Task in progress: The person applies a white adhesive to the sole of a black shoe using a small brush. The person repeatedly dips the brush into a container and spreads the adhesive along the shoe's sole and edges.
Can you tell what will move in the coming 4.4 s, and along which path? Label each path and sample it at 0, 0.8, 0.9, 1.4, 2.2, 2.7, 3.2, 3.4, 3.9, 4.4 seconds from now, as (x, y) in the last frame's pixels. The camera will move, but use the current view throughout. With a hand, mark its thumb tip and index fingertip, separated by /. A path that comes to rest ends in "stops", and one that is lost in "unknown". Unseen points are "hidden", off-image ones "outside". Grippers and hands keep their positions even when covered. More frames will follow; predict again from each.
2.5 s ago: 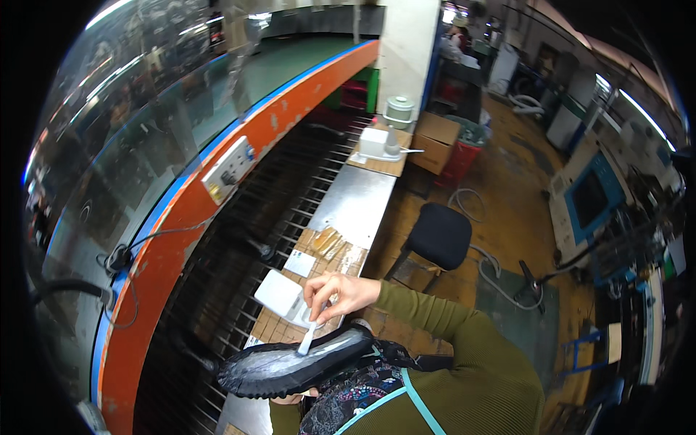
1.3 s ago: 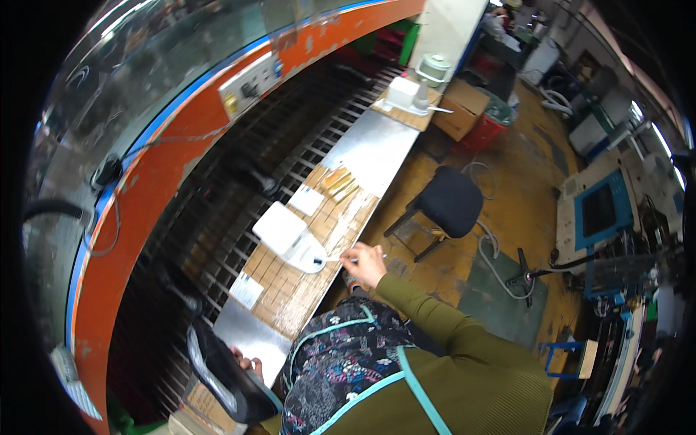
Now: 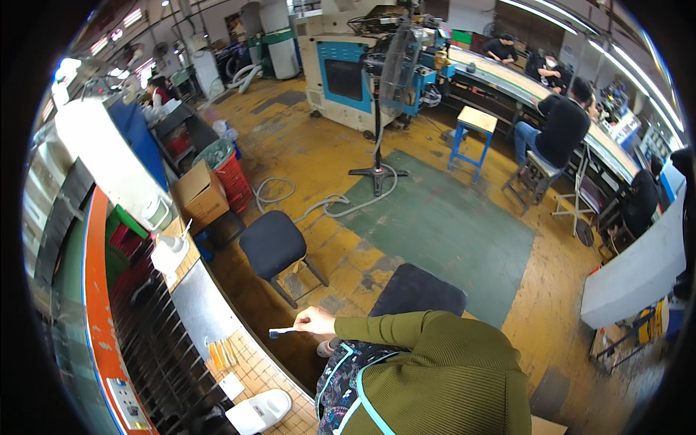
small white glue brush: (289, 330) (279, 373) (276, 376) (277, 374) outside outside outside outside outside outside
left hand: (253, 420)/(251, 394) outside outside outside outside outside outside outside outside outside
right hand: (296, 330)/(297, 328) (279, 372)/(278, 370) (277, 376)/(275, 375) (276, 374)/(278, 371) (250, 434)/outside outside outside outside outside outside

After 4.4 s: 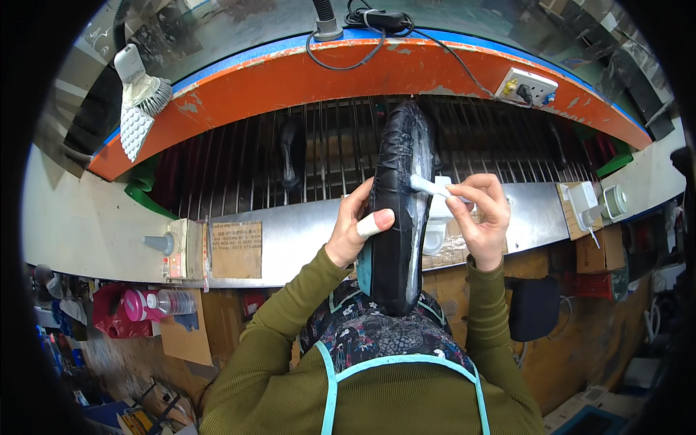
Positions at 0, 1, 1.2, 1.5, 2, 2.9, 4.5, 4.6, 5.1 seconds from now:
black shoe on a teal last: (400, 207) (406, 219) (404, 220) (402, 222) (396, 224) (377, 220) (361, 225) (361, 225) (368, 242)
small white glue brush: (440, 190) (446, 206) (442, 215) (446, 213) (436, 207) (419, 213) (411, 264) (411, 264) (400, 256)
left hand: (392, 217)/(397, 181) (394, 209)/(405, 192) (392, 207)/(404, 191) (389, 199)/(408, 192) (373, 195)/(401, 199) (367, 204)/(375, 188) (345, 178)/(365, 188) (346, 180)/(366, 190) (358, 193)/(386, 211)
right hand: (446, 198)/(451, 186) (452, 214)/(456, 202) (449, 223)/(454, 211) (453, 213)/(459, 202) (449, 224)/(449, 214) (428, 226)/(433, 213) (419, 269)/(418, 256) (420, 270)/(418, 257) (411, 258)/(407, 247)

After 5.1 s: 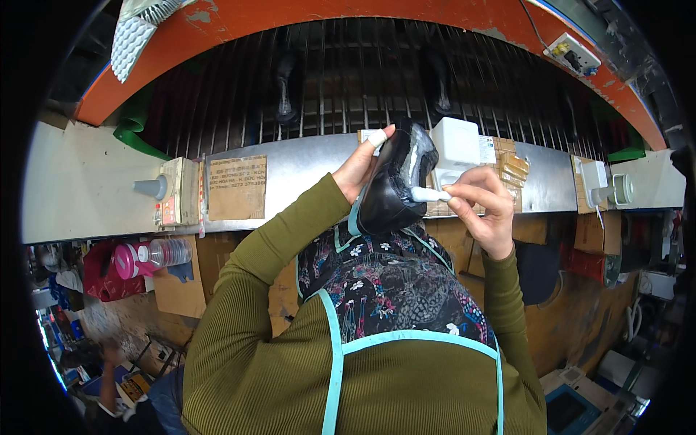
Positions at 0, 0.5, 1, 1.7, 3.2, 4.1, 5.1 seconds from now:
black shoe on a teal last: (396, 179) (397, 208) (422, 235) (420, 152) (539, 128) (519, 111) (525, 97)
small white glue brush: (437, 196) (431, 204) (423, 207) (510, 157) (563, 183) (537, 117) (472, 199)
left hand: (390, 124)/(417, 147) (400, 163)/(437, 180) (412, 191)/(444, 228) (390, 104)/(444, 137) (491, 114)/(481, 111) (346, 201)/(325, 192) (332, 161)/(320, 142)
right hand: (449, 200)/(446, 187) (442, 203)/(438, 190) (438, 200)/(428, 189) (507, 168)/(508, 154) (546, 174)/(546, 175) (512, 130)/(525, 126) (473, 209)/(475, 205)

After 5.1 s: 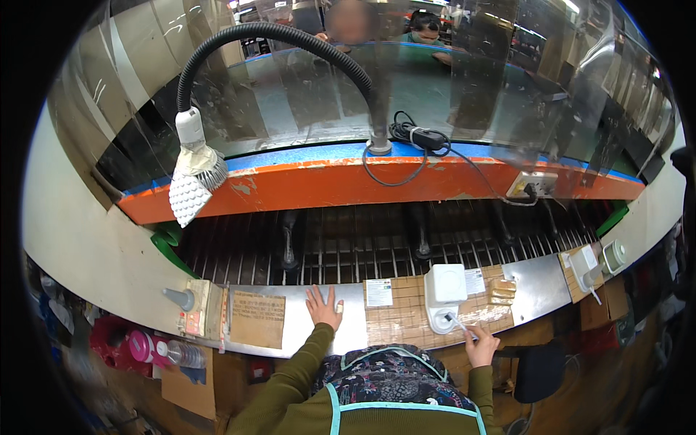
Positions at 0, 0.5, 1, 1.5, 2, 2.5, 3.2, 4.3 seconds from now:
small white glue brush: (463, 327) (465, 331) (457, 329) (472, 342) stops
right hand: (466, 334)/(468, 331) (466, 337)/(469, 335) (458, 337)/(459, 331) (431, 286)/(463, 259) stops

